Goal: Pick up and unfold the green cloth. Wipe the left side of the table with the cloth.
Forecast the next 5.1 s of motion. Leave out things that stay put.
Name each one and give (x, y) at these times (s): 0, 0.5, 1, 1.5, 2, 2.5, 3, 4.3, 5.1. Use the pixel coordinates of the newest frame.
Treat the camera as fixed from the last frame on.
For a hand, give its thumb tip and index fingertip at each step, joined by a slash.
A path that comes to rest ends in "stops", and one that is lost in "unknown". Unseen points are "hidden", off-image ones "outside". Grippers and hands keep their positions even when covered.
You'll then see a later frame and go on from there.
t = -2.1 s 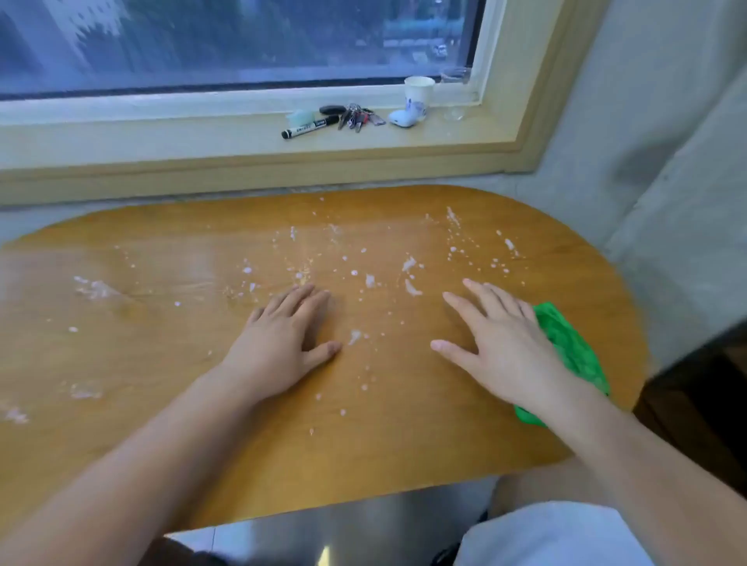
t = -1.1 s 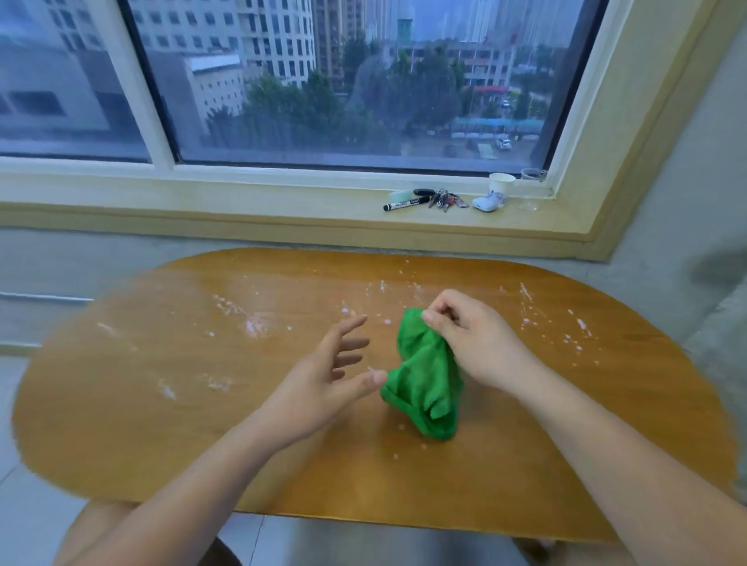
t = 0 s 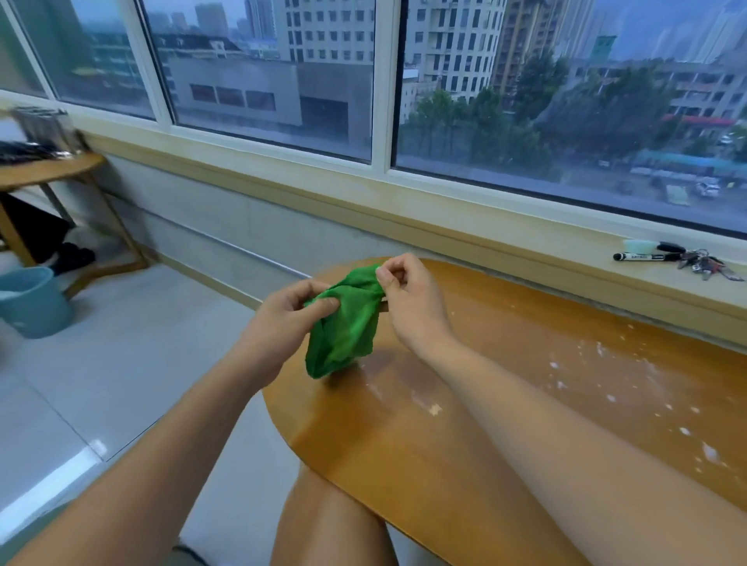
green cloth: (345, 322) (315, 339) (297, 322) (361, 268) (315, 326) (401, 309) (399, 327) (528, 306) (407, 278)
left hand: (334, 301)/(339, 300) (305, 325)/(307, 319) (267, 327)/(267, 316) (275, 327)/(268, 312) (278, 327)/(273, 316) (329, 334)/(325, 316) (335, 332)/(329, 318) (379, 339)/(372, 318) (372, 329)/(363, 308)
right hand: (382, 269)/(381, 278) (329, 321)/(332, 306) (291, 350)/(277, 330) (363, 272)/(366, 262) (320, 351)/(306, 336) (411, 319)/(406, 311) (396, 350)/(388, 332) (512, 313)/(516, 305) (407, 293)/(404, 282)

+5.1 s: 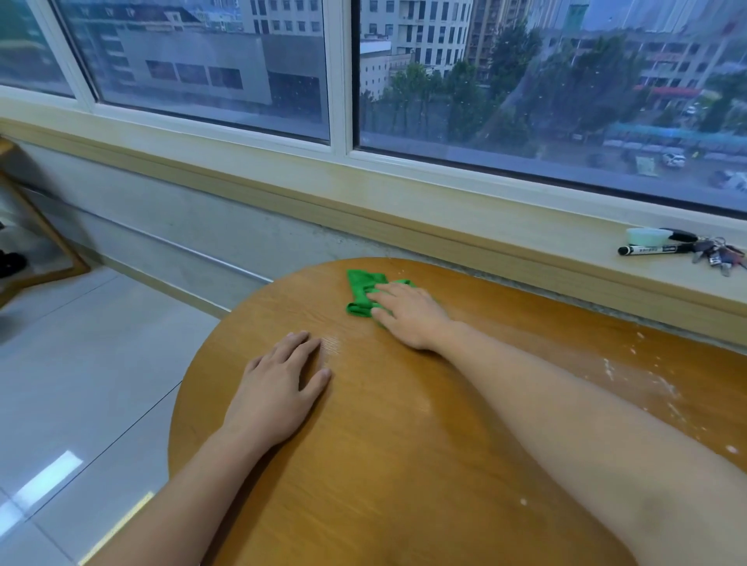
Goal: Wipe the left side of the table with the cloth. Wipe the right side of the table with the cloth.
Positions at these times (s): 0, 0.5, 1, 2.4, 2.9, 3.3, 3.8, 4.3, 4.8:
green cloth: (371, 293) (405, 262) (321, 295) (607, 354) (500, 473) (636, 415) (707, 418) outside outside
left hand: (327, 365)/(317, 333) (326, 364)/(317, 331) (328, 365)/(317, 333) (473, 393)/(458, 357) (452, 382)/(457, 364) (464, 392)/(459, 366) (475, 415)/(470, 381) (458, 430)/(455, 396) (507, 454)/(503, 417)
right hand: (374, 308)/(371, 292) (385, 270)/(389, 263) (320, 310)/(312, 296) (591, 366)/(584, 345) (507, 522)/(478, 475) (639, 443)/(625, 410) (690, 436)/(677, 407) outside outside

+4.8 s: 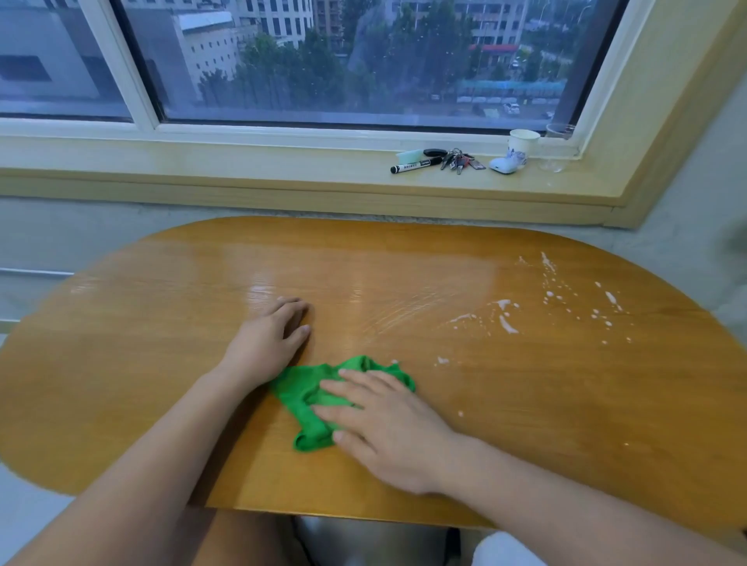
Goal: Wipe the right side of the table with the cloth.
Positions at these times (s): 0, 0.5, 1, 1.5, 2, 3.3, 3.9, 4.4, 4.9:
green cloth: (327, 394) (516, 313) (422, 388) (423, 410) (663, 355) (712, 386) (498, 346) (514, 313) (666, 295)
left hand: (307, 327)/(306, 306) (360, 330)/(360, 307) (361, 331)/(362, 308) (380, 333)/(380, 311) (428, 338)/(426, 315) (430, 340)/(425, 316) (427, 341)/(423, 316) (423, 337)/(424, 313) (424, 336)/(424, 313)
right hand: (337, 426)/(317, 399) (515, 334)/(510, 316) (414, 425)/(401, 395) (439, 448)/(417, 413) (659, 377)/(655, 362) (710, 405)/(703, 386) (482, 364)/(476, 341) (510, 330)/(501, 308) (645, 301)/(649, 288)

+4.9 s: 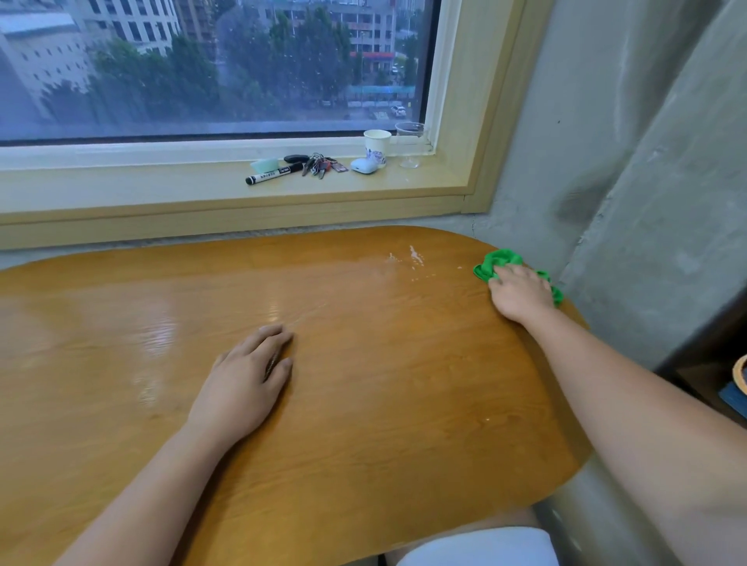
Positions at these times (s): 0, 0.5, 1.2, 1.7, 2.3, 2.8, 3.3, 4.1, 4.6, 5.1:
green cloth: (510, 268) (332, 303) (452, 252) (411, 244) (319, 251) (456, 235) (462, 271) (266, 344) (351, 385) (452, 356)
left hand: (289, 357)/(291, 331) (290, 361)/(289, 331) (286, 358)/(284, 329) (284, 356)/(285, 327) (285, 355)/(285, 326) (284, 356)/(285, 327) (286, 356)/(287, 329) (227, 357)/(226, 322) (248, 372)/(245, 335) (288, 386)/(285, 346)
right hand: (495, 277)/(498, 264) (323, 326)/(315, 306) (451, 262)/(453, 250) (397, 255)/(398, 243) (327, 261)/(322, 251) (453, 242)/(456, 233) (452, 284)/(452, 270) (260, 378)/(249, 355) (369, 415)/(346, 388) (458, 372)/(450, 348)

